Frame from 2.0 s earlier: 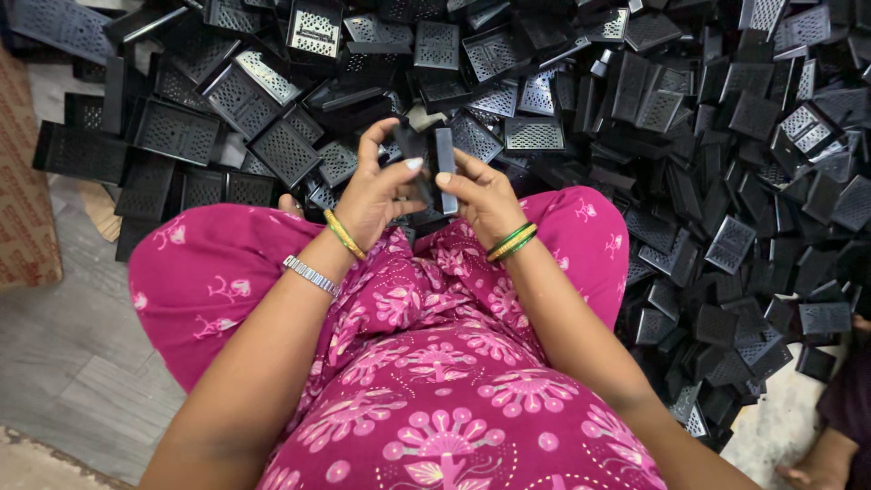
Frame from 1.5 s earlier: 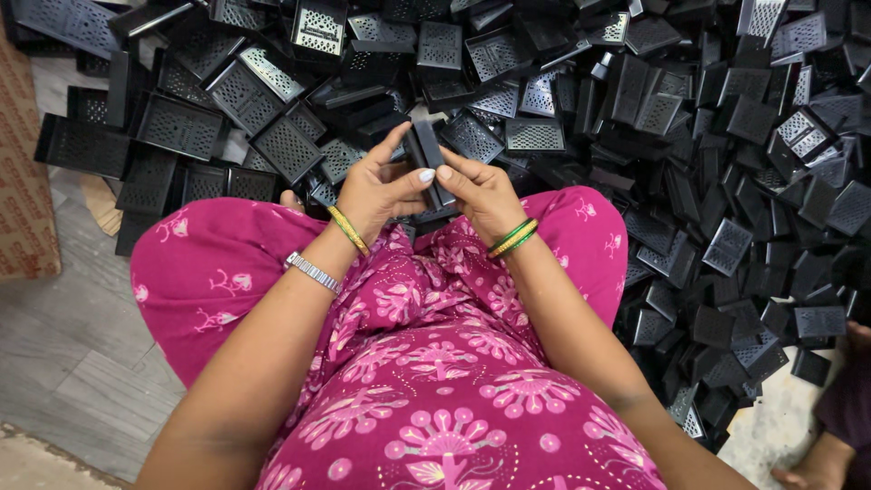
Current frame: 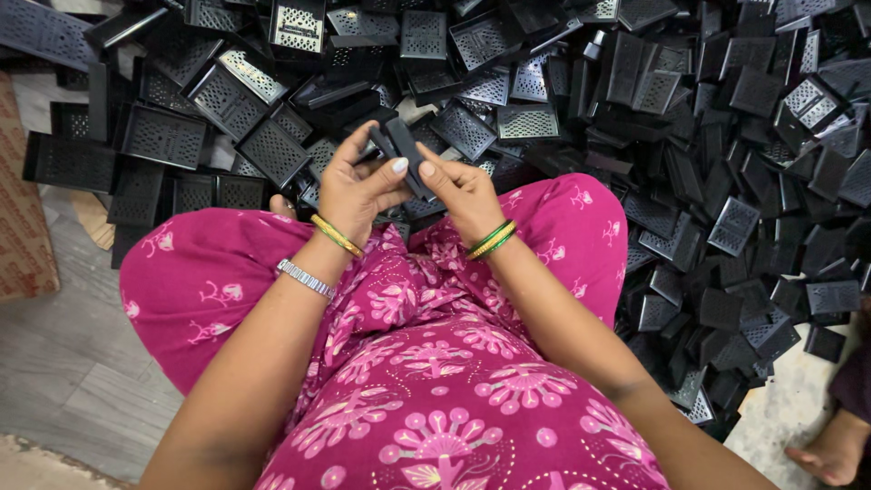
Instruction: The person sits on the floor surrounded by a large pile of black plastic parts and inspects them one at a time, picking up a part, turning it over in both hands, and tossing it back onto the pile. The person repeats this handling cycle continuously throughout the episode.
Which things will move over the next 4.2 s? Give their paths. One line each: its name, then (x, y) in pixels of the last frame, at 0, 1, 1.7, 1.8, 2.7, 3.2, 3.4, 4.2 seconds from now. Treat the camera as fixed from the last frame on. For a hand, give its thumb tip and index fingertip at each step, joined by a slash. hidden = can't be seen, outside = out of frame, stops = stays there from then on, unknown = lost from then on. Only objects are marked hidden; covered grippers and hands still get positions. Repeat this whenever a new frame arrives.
black plastic case: (403, 158) (405, 168) (412, 183) (410, 186) (373, 190) (386, 222) (381, 222) (365, 209)
black perforated plastic case: hidden hidden hidden hidden (423, 83) (391, 127) (387, 124) (431, 148)
left hand: (398, 165)/(377, 125) (400, 173)/(383, 128) (406, 188)/(409, 166) (405, 187)/(409, 166) (333, 145)/(365, 152) (382, 148)/(398, 145) (385, 151)/(394, 149) (342, 131)/(370, 161)
right hand: (427, 172)/(414, 165) (415, 188)/(410, 163) (430, 170)/(425, 163) (429, 171)/(424, 161) (411, 93)/(438, 73) (418, 156)/(410, 146) (417, 159)/(413, 144) (468, 147)/(430, 147)

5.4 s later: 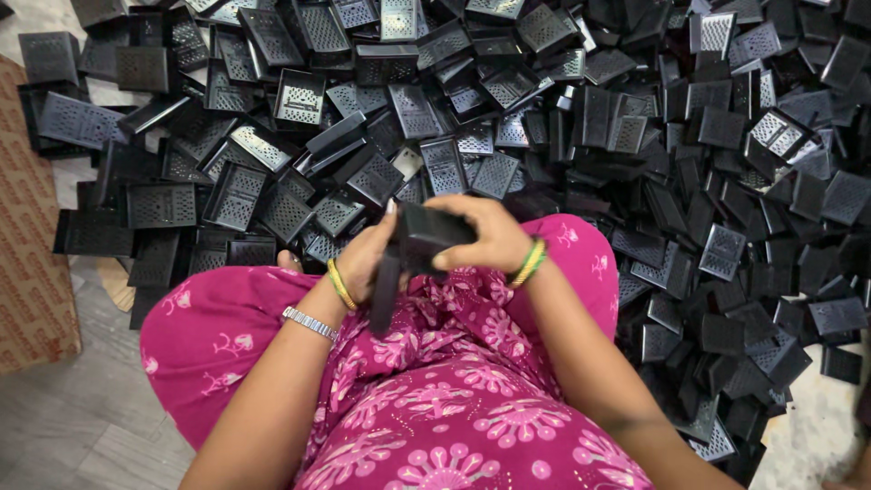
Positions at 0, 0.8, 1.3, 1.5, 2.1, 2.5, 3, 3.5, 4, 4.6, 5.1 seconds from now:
black plastic case: (385, 293) (389, 279) (391, 284) (386, 279) (367, 272) (430, 222) (442, 227) hidden hidden hidden hidden
black perforated plastic case: (433, 237) (415, 218) (414, 223) (426, 218) (396, 236) (439, 213) (444, 217) hidden hidden hidden hidden
left hand: (384, 208)/(417, 236) (404, 217)/(397, 192) (407, 218)/(398, 190) (392, 205)/(401, 196) (319, 194)/(365, 195) (355, 191)/(392, 197) (425, 224)/(424, 203) (398, 200)/(400, 196) (381, 200)/(382, 195) (396, 204)/(398, 199) (392, 209)/(392, 204)
right hand: (446, 258)/(433, 206) (425, 231)/(417, 201) (414, 246)/(408, 210) (440, 228)/(419, 212) (409, 237)/(392, 229) (423, 242)/(424, 205) (463, 245)/(478, 190) unknown

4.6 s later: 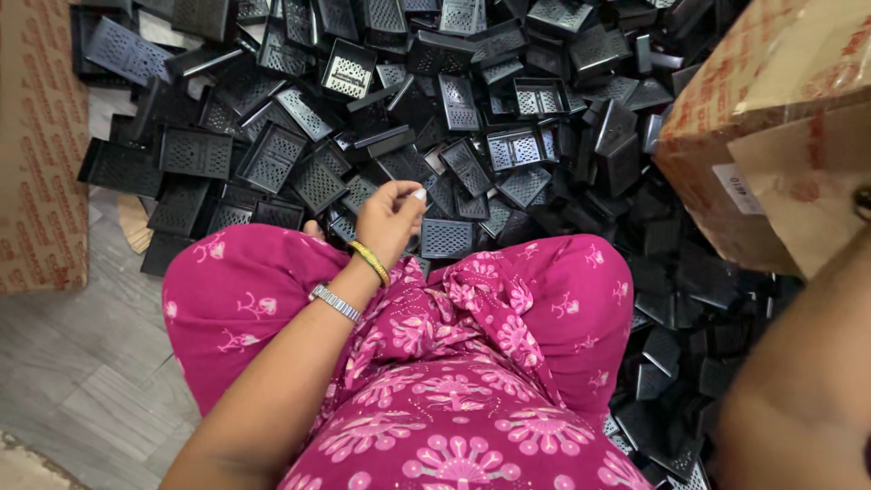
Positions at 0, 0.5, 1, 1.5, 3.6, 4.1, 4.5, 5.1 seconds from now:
cardboard box with red print: (776, 136) (776, 136) (776, 136) (776, 136) (780, 160) (810, 175) (825, 158) (825, 158)
black plastic cover: hidden hidden (408, 225) (394, 197) hidden hidden hidden hidden
black perforated plastic tray: (459, 102) (459, 102) (459, 102) (457, 124) hidden hidden hidden hidden
left hand: (419, 194)/(421, 190) (414, 198)/(413, 194) (388, 188)/(413, 195) (367, 174)/(379, 157) (474, 248)/(478, 236) (458, 250)/(466, 241) (448, 248)/(454, 240) (425, 230)/(429, 223)
right hand: (779, 92)/(800, 60) (424, 121)/(406, 64) (428, 239)/(417, 219) (449, 153)/(470, 119) (811, 202)/(842, 169) (768, 459)/(783, 445) (695, 436)/(699, 435) (704, 355)/(719, 351)

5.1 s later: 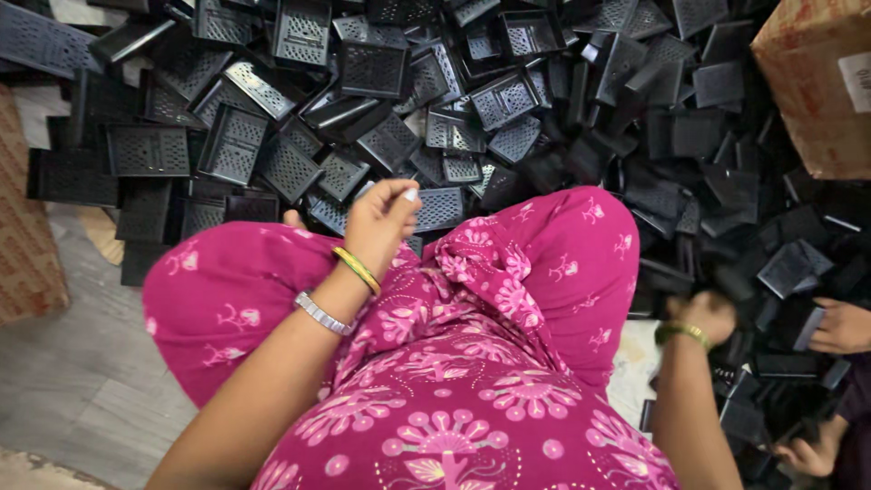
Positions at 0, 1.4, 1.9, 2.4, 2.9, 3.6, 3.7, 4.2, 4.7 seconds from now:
black plastic case: hidden (405, 181) (394, 174) (405, 172) (436, 182) (423, 175) (426, 178) (417, 182) (421, 175)
left hand: (412, 197)/(415, 188) (427, 186)/(402, 177) (397, 157)/(383, 151) (386, 147)/(386, 140) (421, 171)/(416, 164) (407, 164)/(395, 163) (413, 168)/(391, 156) (406, 169)/(397, 139) (416, 175)/(408, 136)
right hand: (702, 285)/(717, 280) (441, 96)/(461, 64) (424, 180)/(417, 145) (402, 200)/(423, 142) (441, 191)/(458, 131) (441, 180)/(420, 153) (450, 173)/(426, 152) (436, 180)/(423, 155) (424, 194)/(425, 144)

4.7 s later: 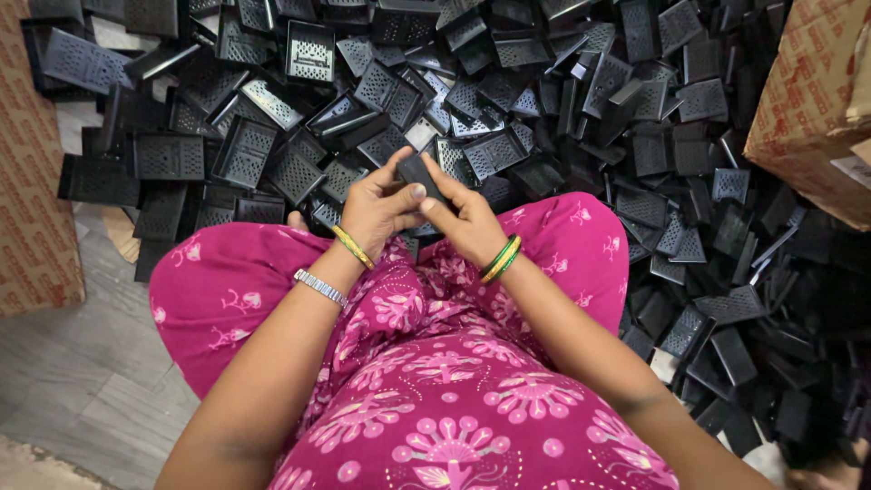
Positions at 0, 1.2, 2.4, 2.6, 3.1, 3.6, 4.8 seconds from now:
cardboard box with red print: (817, 106) (817, 106) (817, 106) (817, 106) (743, 110) hidden (772, 81)
black perforated plastic tray: (495, 154) (495, 154) (495, 154) (495, 154) (495, 154) (495, 154) (434, 159)
left hand: (417, 188)/(411, 153) (410, 185)/(399, 154) (394, 180)/(384, 165) (389, 183)/(386, 175) (396, 198)/(395, 192) (404, 199)/(403, 192) (369, 160)/(392, 148)

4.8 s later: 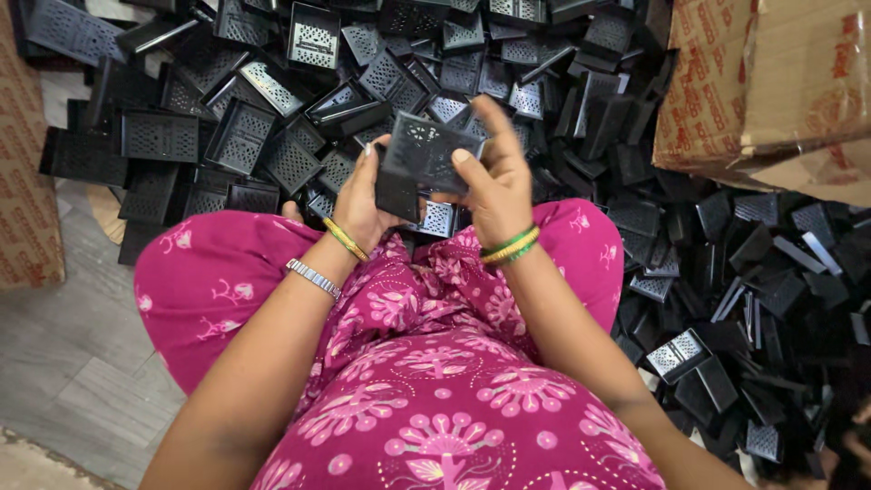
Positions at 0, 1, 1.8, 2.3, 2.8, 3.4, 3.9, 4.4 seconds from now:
black plastic cover: (397, 193) (414, 188) hidden hidden hidden hidden hidden hidden
black perforated plastic tray: (433, 154) (428, 181) hidden hidden hidden hidden hidden hidden
black plastic case: hidden hidden hidden hidden (448, 157) (437, 186) (436, 171) (411, 166)
left hand: (366, 151)/(390, 140) (414, 173)/(411, 145) (394, 157)/(398, 152) (399, 173)/(401, 169) (408, 181)/(416, 171) (422, 185)/(421, 145) (435, 200)/(436, 156) (407, 169)/(394, 132)
right hand: (451, 167)/(466, 124) (426, 212)/(419, 179) unknown

